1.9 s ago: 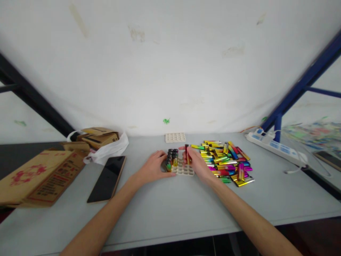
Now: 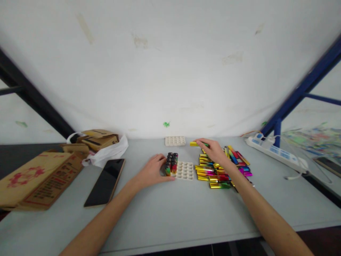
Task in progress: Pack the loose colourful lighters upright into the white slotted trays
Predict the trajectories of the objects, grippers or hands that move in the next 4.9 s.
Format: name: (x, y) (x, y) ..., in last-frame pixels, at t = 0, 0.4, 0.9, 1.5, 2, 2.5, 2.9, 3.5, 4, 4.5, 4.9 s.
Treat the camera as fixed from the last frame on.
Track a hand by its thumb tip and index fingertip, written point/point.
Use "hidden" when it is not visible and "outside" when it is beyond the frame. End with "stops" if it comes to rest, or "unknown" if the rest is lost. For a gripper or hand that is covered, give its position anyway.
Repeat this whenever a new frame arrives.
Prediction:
green and gold lighter: (199, 144) (199, 152) (196, 156) (190, 159) (180, 170) (177, 171) (176, 171) (176, 171) (176, 171) (174, 173) (174, 174)
silver and gold lighter: hidden hidden hidden hidden hidden hidden hidden (203, 157) (200, 150) (194, 157) (194, 160)
right hand: (197, 142)/(194, 142) (199, 144)/(195, 153) (188, 151)/(194, 163) (187, 154)/(187, 161) (180, 171)/(183, 173) (175, 173)/(179, 171) (186, 162)/(189, 165) (201, 160)/(198, 158) (200, 147)/(206, 150) (192, 155)/(188, 153) (192, 154)/(188, 155)

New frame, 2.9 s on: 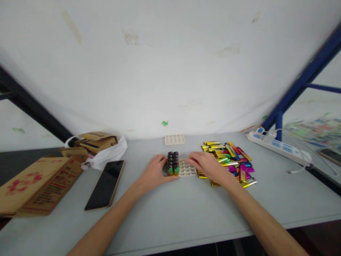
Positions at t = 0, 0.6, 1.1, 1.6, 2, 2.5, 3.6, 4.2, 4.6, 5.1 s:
silver and gold lighter: hidden (203, 155) (199, 148) (194, 155) (194, 158) (194, 161) (194, 158) (190, 155) (184, 160) (182, 160)
right hand: (186, 161)/(189, 163) (202, 157)/(198, 156) (199, 145)/(206, 147) (192, 153)/(188, 151) (191, 153)/(188, 153) (188, 153)/(185, 159) (185, 156)/(195, 164) (187, 153)/(190, 161) (183, 159)/(185, 163) (201, 150)/(198, 149)

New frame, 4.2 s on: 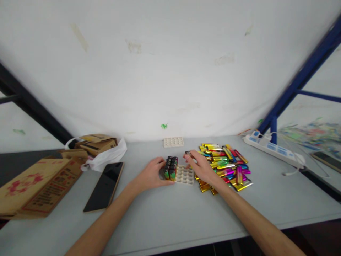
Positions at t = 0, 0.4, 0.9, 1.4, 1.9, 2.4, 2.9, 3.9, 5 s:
silver and gold lighter: (189, 157) (182, 162) (180, 162) (180, 162) (180, 162) (180, 162) (180, 162) (180, 162) hidden
blue and gold lighter: hidden hidden hidden (201, 150) (199, 149) (193, 155) (192, 160) (181, 164) (180, 166)
right hand: (185, 156)/(188, 163) (181, 161)/(184, 165) (199, 152)/(197, 151) (198, 150)/(195, 146) (197, 147)/(196, 144) (187, 152)/(192, 163) (185, 159)/(191, 167) (180, 168)/(183, 167) (201, 150)/(201, 145)

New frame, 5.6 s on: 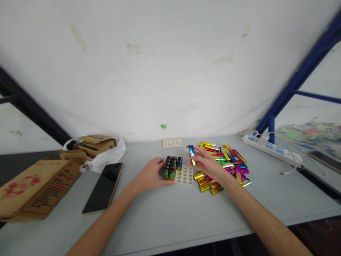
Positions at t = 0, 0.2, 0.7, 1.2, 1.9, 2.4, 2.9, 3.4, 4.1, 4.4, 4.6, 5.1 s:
blue and gold lighter: (192, 155) (192, 157) (193, 162) (194, 160) (187, 167) (180, 167) stops
silver and gold lighter: hidden hidden hidden hidden hidden hidden (201, 176) (200, 157) (194, 160) (194, 156) (195, 157) (194, 159)
right hand: (190, 158)/(188, 150) (187, 156)/(187, 156) (186, 162)/(194, 168) (188, 159)/(194, 166) (181, 162)/(189, 169) (176, 171)/(186, 175) (202, 178)/(199, 172) (199, 160)/(199, 160) (189, 155)/(189, 162) (188, 152)/(194, 162) (188, 156)/(197, 165) (187, 158)/(197, 166)

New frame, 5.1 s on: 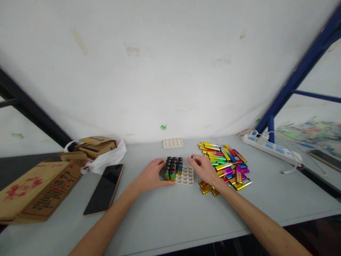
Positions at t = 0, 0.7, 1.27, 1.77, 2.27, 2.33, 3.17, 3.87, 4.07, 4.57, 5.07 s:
silver and gold lighter: (194, 159) (187, 169) (180, 172) (179, 172) (179, 172) (179, 172) (179, 172) (179, 172) (179, 172) hidden hidden
silver and gold lighter: hidden hidden hidden (211, 147) (214, 146) (211, 144) (196, 158) (192, 162) (190, 171) (179, 175) (179, 176)
right hand: (187, 158)/(197, 166) (184, 163)/(190, 169) (178, 175)/(185, 177) (210, 148)/(207, 147) (211, 147)/(210, 146) (210, 145)/(209, 144) (190, 154)/(197, 164) (187, 158)/(190, 166) (184, 166)/(190, 172) (176, 179)/(183, 178) (210, 146)/(207, 142)

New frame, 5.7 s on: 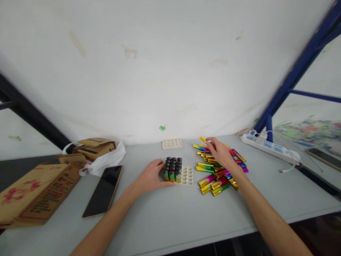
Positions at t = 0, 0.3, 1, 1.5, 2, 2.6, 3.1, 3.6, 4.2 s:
gold lighter: (206, 142) (199, 148) (196, 156) (190, 157) (186, 162) stops
metallic lighter with black top: hidden hidden hidden hidden hidden hidden (209, 151) (206, 147) (197, 154)
right hand: (206, 143)/(205, 142) (197, 145)/(198, 148) (189, 152)/(198, 161) (186, 153)/(190, 161) (183, 160)/(190, 165) (186, 165)/(185, 161) (205, 153)/(205, 153) (204, 148)/(203, 148) (193, 150)/(195, 158)

